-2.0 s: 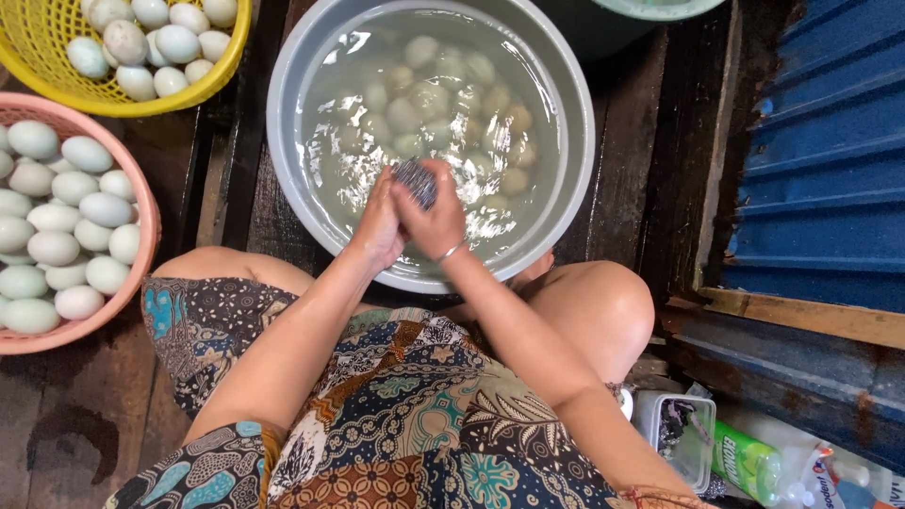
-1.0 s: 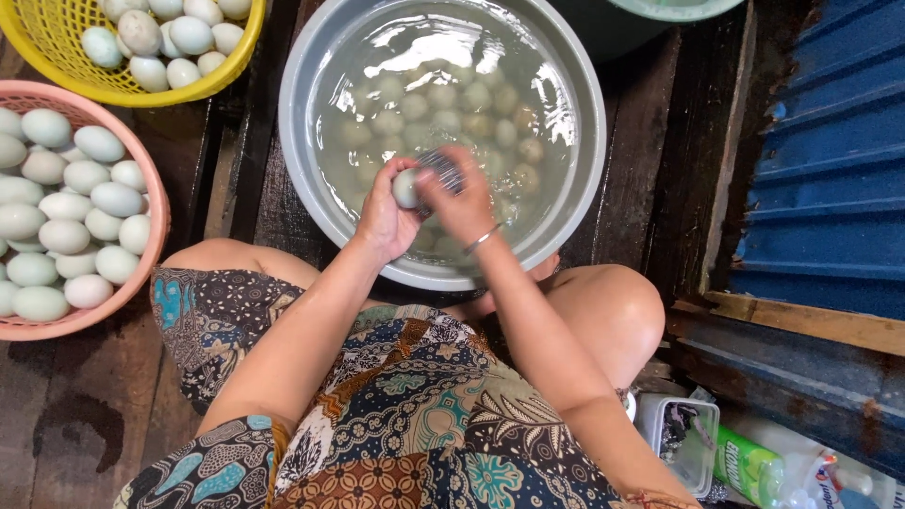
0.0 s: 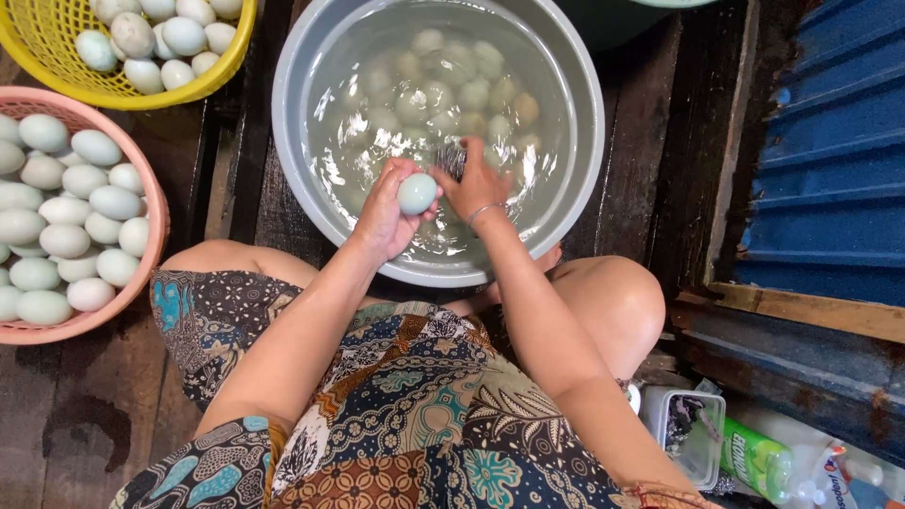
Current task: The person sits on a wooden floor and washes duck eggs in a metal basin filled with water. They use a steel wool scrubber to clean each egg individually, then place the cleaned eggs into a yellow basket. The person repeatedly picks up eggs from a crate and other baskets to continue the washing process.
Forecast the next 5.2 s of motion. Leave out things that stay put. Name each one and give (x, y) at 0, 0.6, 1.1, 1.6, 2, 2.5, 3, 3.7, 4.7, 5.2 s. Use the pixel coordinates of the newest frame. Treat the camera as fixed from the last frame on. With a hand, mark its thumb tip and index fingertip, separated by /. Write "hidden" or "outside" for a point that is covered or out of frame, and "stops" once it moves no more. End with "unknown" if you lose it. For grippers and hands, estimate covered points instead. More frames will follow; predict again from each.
left hand: (407, 165)/(416, 171) (404, 168)/(412, 173) (410, 165)/(416, 170) (412, 164)/(415, 173) (414, 172)/(419, 175) (385, 159)/(420, 167) (401, 164)/(415, 165) (394, 154)/(418, 168) (418, 155)/(423, 155) (65, 195)/(29, 171)
right hand: (431, 169)/(461, 151) (415, 168)/(445, 150) (431, 154)/(459, 139) (417, 162)/(450, 141) (421, 169)/(455, 146) (429, 164)/(456, 156) (414, 167)/(445, 145) (421, 162)/(442, 151) (439, 182)/(467, 158) (434, 181)/(462, 160)

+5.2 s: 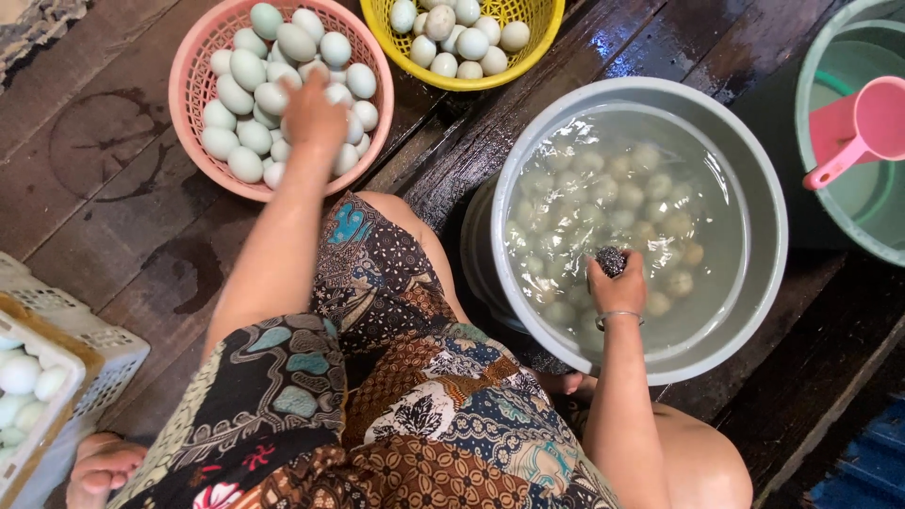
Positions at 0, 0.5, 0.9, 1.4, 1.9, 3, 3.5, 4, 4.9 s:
steel wool scrubber: (611, 262) (611, 264) (607, 263) (614, 268) (615, 272) (642, 256) (651, 260) (646, 260) (634, 263)
pale blue duck egg: hidden hidden (243, 87) (234, 68) (229, 71) outside (1, 434) hidden hidden
white plastic crate of eggs: (35, 385) (35, 385) (35, 385) (35, 385) (35, 385) (35, 385) (35, 385) (35, 385) outside
left hand: (340, 104)/(329, 73) (311, 126)/(307, 111) (280, 117)/(267, 88) (271, 109)/(247, 65) (280, 105)/(249, 78) outside (35, 418)/(11, 432) (49, 399)/outside (119, 357)/(113, 348)
right hand: (588, 259)/(618, 257) (588, 262)/(621, 260) (586, 262)/(617, 260) (590, 264)/(621, 265) (593, 267)/(621, 265) (618, 254)/(644, 254) (627, 259)/(656, 258) (624, 260)/(653, 258) (612, 262)/(644, 256)

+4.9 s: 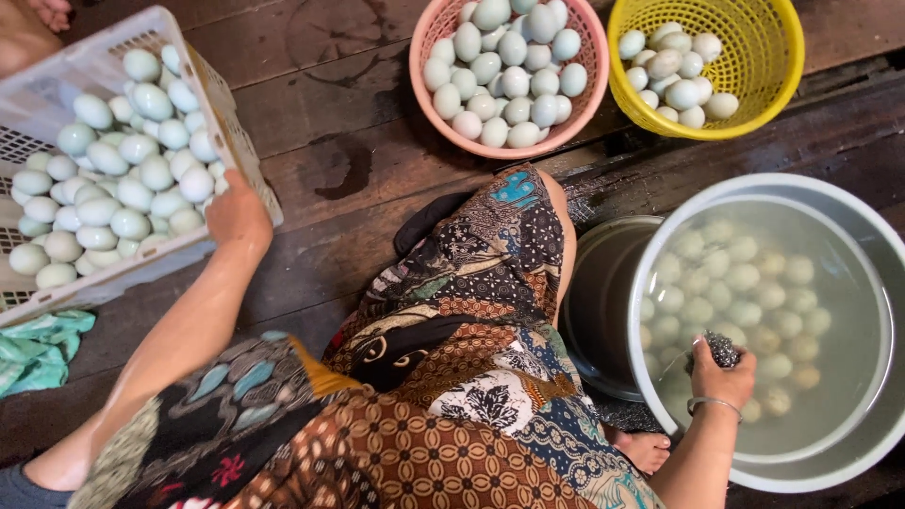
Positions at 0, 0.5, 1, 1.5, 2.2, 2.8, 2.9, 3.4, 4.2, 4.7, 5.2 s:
steel wool scrubber: (718, 351) (723, 347) (732, 358) (733, 344) (728, 343) (736, 354) (733, 354) (729, 366) (694, 340) (695, 327) (760, 345)
white plastic crate of eggs: (110, 170) (114, 180) (135, 208) (132, 212) (123, 222) (147, 234) (144, 250) (172, 230) hidden hidden hidden
left hand: (241, 200)/(239, 189) (278, 248)/(258, 236) (40, 298)/(27, 312) (136, 331)/(153, 328) (125, 345)/(109, 349) (104, 352)/(88, 364) (107, 359)/(99, 368) (143, 328)/(159, 324) (618, 262)/(621, 255) (694, 293)/(684, 279) (731, 317)/(725, 327)
right hand: (698, 339)/(729, 350) (701, 337)/(735, 348) (708, 345)/(744, 358) (708, 332)/(740, 343) (707, 334)/(738, 346) (714, 341)/(741, 357) (712, 340)/(741, 354) (706, 346)/(725, 360) (683, 334)/(700, 339) (694, 321)/(694, 329) (760, 324)/(764, 330)

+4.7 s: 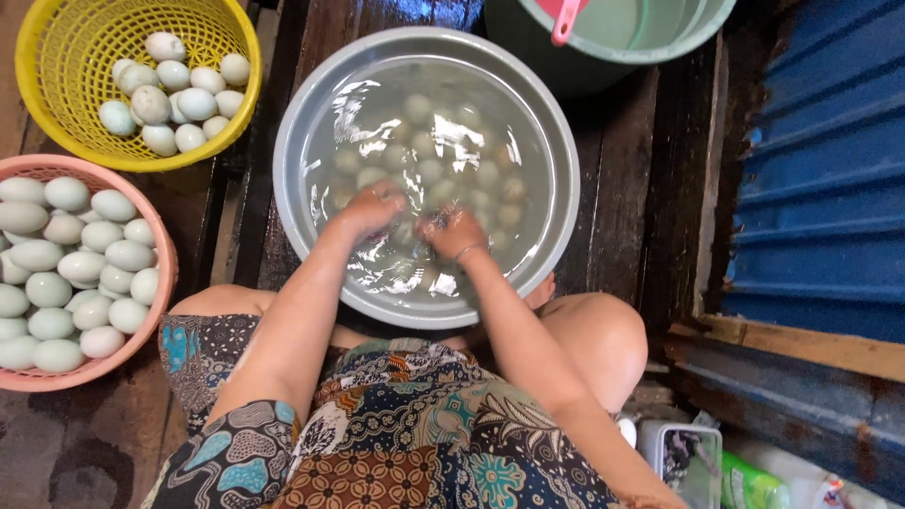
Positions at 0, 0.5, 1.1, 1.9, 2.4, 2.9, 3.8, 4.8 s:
steel wool scrubber: (436, 222) (458, 198) (457, 196) (450, 213) (451, 196) (452, 196) (456, 190) (450, 197)
left hand: (405, 206)/(396, 199) (423, 205)/(434, 211) (425, 206)/(432, 210) (404, 191)/(422, 204) (413, 203)/(425, 208) (418, 204)/(426, 206) (427, 205)/(437, 212) (413, 201)/(419, 209)
right hand: (425, 224)/(441, 220) (437, 191)/(450, 184) (435, 196)/(452, 184) (436, 226)/(459, 202) (428, 198)/(442, 189) (427, 202)/(447, 188) (437, 196)/(461, 181) (427, 197)/(450, 185)

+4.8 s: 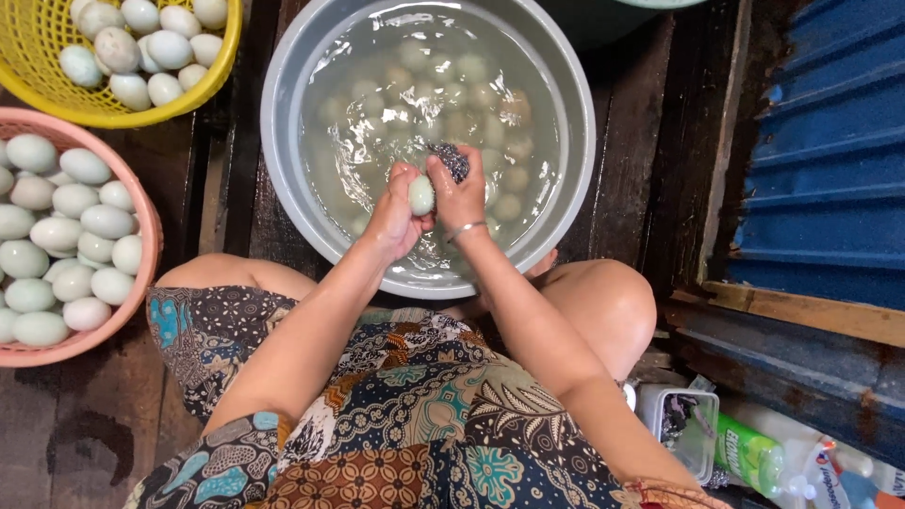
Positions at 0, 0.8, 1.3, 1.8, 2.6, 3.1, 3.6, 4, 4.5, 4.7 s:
steel wool scrubber: (450, 161) (443, 166) (437, 176) (470, 157) (472, 159) (436, 183) (460, 168) (444, 170) (459, 163) (447, 165)
pale green duck egg: (420, 195) (421, 199) (412, 186) (443, 196) (446, 194) (430, 188) (413, 183) (419, 190) stops
left hand: (409, 165)/(416, 175) (417, 169)/(424, 175) (397, 159)/(415, 167) (432, 164)/(443, 170) (447, 168)/(460, 166) (418, 174)/(428, 175) (399, 156)/(410, 172) (407, 168)/(418, 178) stops
right hand: (425, 161)/(449, 149) (416, 172)/(446, 155) (418, 169)/(444, 151) (449, 157)/(476, 145) (457, 164)/(484, 150) (420, 185)/(452, 159) (437, 169)/(459, 159) (419, 169)/(445, 153) (436, 160)/(461, 146) (431, 164)/(452, 152)

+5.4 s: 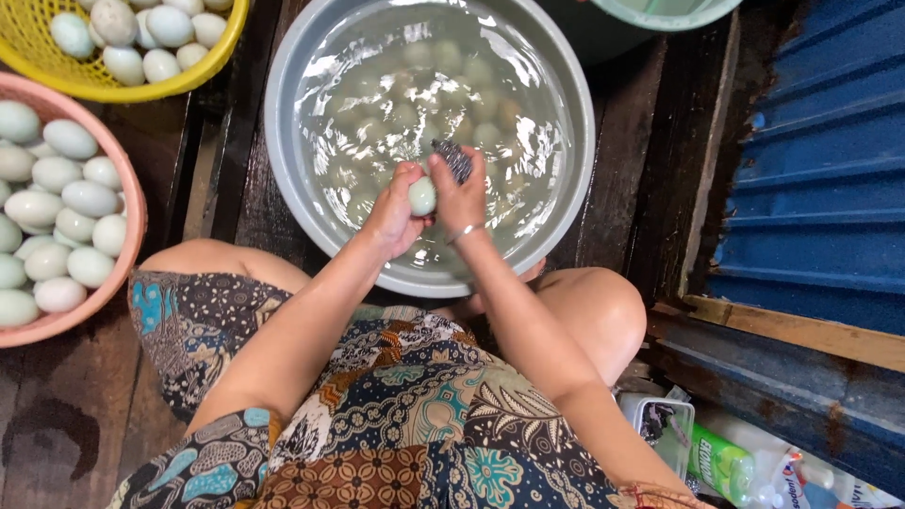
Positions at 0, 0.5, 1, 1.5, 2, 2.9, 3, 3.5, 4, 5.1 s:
steel wool scrubber: (452, 161) (449, 177) (457, 161) (451, 155) (451, 158) (426, 181) (454, 156) (429, 171) (452, 166) (450, 167)
left hand: (416, 164)/(420, 175) (413, 163)/(423, 171) (418, 164)/(424, 176) (420, 166)/(425, 176) (422, 166)/(429, 177) (405, 167)/(416, 174) (418, 164)/(423, 174) (409, 169)/(415, 159) (400, 156)/(422, 170) (423, 169)/(431, 170)
right hand: (432, 162)/(457, 151) (441, 195)/(456, 167) (434, 161)/(457, 151) (428, 160)/(453, 143) (430, 163)/(458, 147) (410, 176)/(439, 156) (429, 162)/(454, 150) (410, 175)/(440, 154) (426, 178)/(451, 162) (428, 173)/(452, 150)

